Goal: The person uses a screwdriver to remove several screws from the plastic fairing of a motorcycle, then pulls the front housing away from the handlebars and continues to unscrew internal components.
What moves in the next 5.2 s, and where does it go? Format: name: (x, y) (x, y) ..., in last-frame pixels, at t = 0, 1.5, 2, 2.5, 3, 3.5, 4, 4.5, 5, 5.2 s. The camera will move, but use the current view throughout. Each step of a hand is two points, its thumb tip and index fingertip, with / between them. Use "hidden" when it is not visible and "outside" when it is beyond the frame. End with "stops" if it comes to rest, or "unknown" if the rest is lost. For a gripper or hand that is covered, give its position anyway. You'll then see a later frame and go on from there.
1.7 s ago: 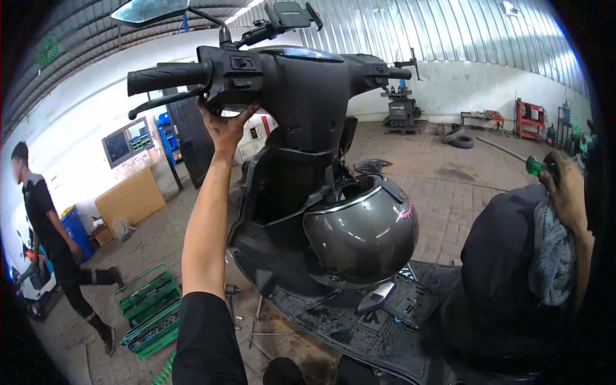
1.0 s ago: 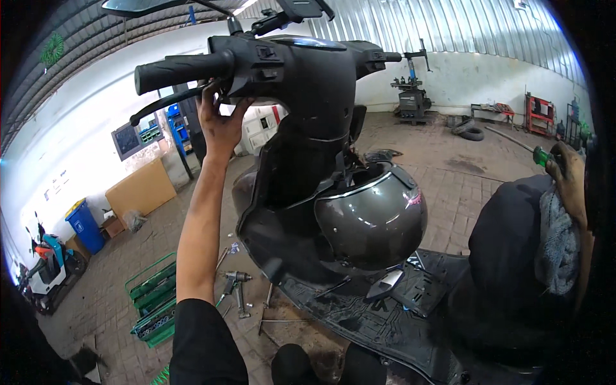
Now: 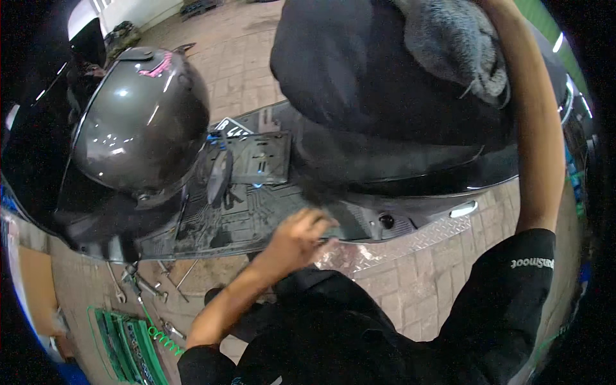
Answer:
left hand: (332, 243)/(333, 225) (384, 224)/(380, 215) (395, 223)/(391, 225) (399, 210)/(398, 205) (315, 214)/(324, 209) (166, 231)/(183, 235) unknown
right hand: outside outside outside outside outside (398, 5)/outside unknown

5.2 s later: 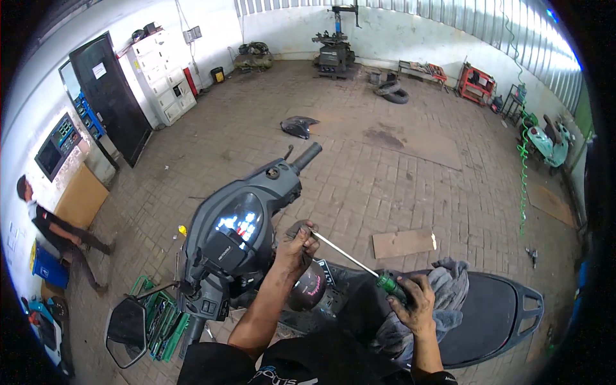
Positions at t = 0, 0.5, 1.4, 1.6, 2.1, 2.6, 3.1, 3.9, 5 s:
green-handled screwdriver: (372, 273) (370, 267) (329, 186) (331, 182) (330, 185) (331, 187) (331, 177) (328, 177) (326, 179)
left hand: (303, 226)/(309, 223) (309, 221)/(313, 220) (263, 196)/(252, 156) (270, 201)/(264, 165) stops
right hand: (387, 300)/(400, 279) (383, 291)/(393, 274) (347, 204)/(345, 189) (351, 202)/(348, 187) (354, 199)/(356, 182) (351, 204)/(351, 183) (352, 186)/(358, 172) (351, 197)/(354, 173) (347, 197)/(349, 175)

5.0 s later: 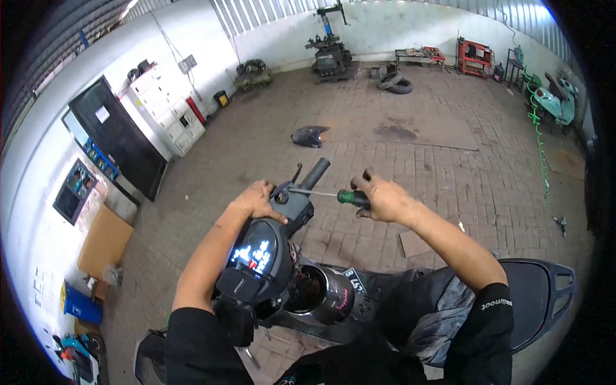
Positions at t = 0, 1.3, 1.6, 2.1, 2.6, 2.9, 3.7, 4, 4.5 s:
green-handled screwdriver: (336, 195) (399, 296) (396, 299) (403, 300) (402, 300) (397, 305) (332, 290) (325, 286) (317, 285)
left hand: (284, 224)/(272, 190) (342, 274)/(342, 260) (337, 274)/(341, 269) (349, 274)/(355, 270) (349, 278)/(350, 271) (344, 283)/(345, 279) (293, 266)/(294, 258) (284, 261)/(283, 255) (286, 261)/(282, 258)
right hand: (360, 210)/(359, 187) (415, 314)/(421, 297) (413, 317)/(418, 299) (420, 319)/(425, 302) (420, 319)/(425, 301) (416, 323)/(420, 306) (346, 311)/(343, 292) (336, 310)/(334, 288) (334, 308)/(328, 286)

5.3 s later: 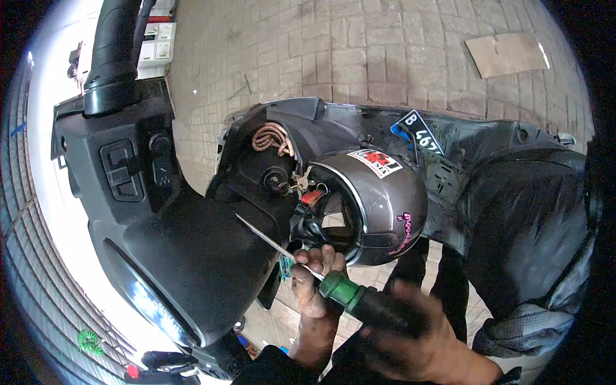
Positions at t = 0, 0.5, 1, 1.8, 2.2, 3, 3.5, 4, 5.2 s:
green-handled screwdriver: (322, 279) (322, 272) (321, 275) (327, 268) (332, 264) (428, 286) (449, 346) (437, 354) (307, 260)
left hand: (286, 275)/(302, 261) (289, 270)/(298, 252) (277, 265)/(289, 248) (288, 223)/(284, 212) (267, 193)/(256, 182) (325, 224)/(324, 204) (317, 240)/(330, 224) (302, 266)/(315, 256) (203, 166)/(204, 148)
right hand: (373, 347)/(374, 312) (383, 330)/(395, 296) (379, 333)/(391, 284) (377, 321)/(378, 293) (380, 311)/(393, 274) (458, 329)/(478, 300) (474, 368)/(489, 361) (468, 367)/(475, 366) (377, 291)/(342, 280)

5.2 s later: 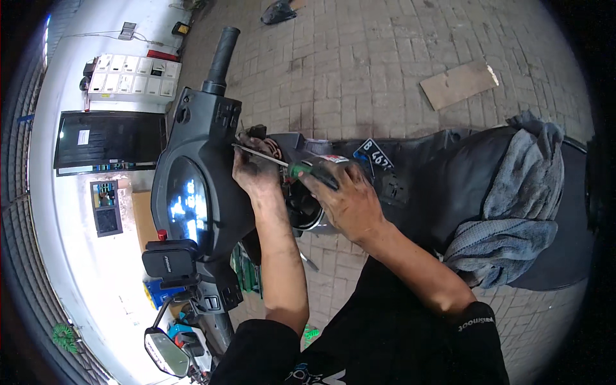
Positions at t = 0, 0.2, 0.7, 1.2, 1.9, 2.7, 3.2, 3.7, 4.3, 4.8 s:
green-handled screwdriver: (287, 166) (286, 165) (293, 164) (321, 184) (308, 190) (320, 204) (309, 194) (304, 188) (300, 184) (300, 182)
small metal screw: hidden hidden (231, 143) (262, 149) (248, 150) (268, 163) (246, 158) (240, 153) (234, 150) (233, 149)
left hand: (234, 146)/(236, 136) (235, 150)/(236, 140) (236, 149)/(238, 141) (271, 159)/(272, 149) (258, 161)/(256, 151) (286, 178)/(268, 166) (264, 171)/(250, 162) (254, 165)/(246, 154) (249, 162)/(243, 151) (249, 161)/(244, 150)
right hand: (324, 193)/(303, 175) (326, 195)/(302, 180) (325, 192)/(315, 168) (349, 211)/(347, 192) (333, 217)/(338, 196) (347, 226)/(350, 210) (335, 215)/(337, 198) (332, 209)/(331, 193) (333, 204)/(327, 189) (331, 205)/(326, 188)

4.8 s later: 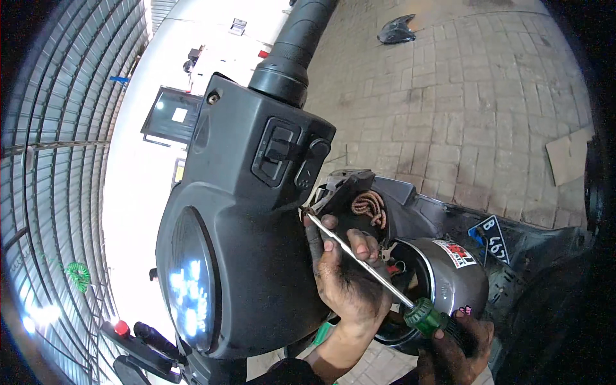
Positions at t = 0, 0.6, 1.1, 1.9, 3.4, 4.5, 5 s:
green-handled screwdriver: (400, 296) (402, 296) (404, 296) (447, 264) (479, 379) (292, 290) (301, 267)
left hand: (326, 242)/(326, 215) (316, 241)/(321, 207) (335, 234)/(341, 206) (364, 199)/(358, 186) (390, 369)/(416, 347) (275, 322)/(279, 317) (284, 248)/(289, 244)
right hand: (429, 348)/(436, 331) (433, 353)/(433, 340) (448, 376)/(453, 348) (491, 315)/(517, 267) outside (291, 303)/(300, 288) (298, 279)/(315, 271)

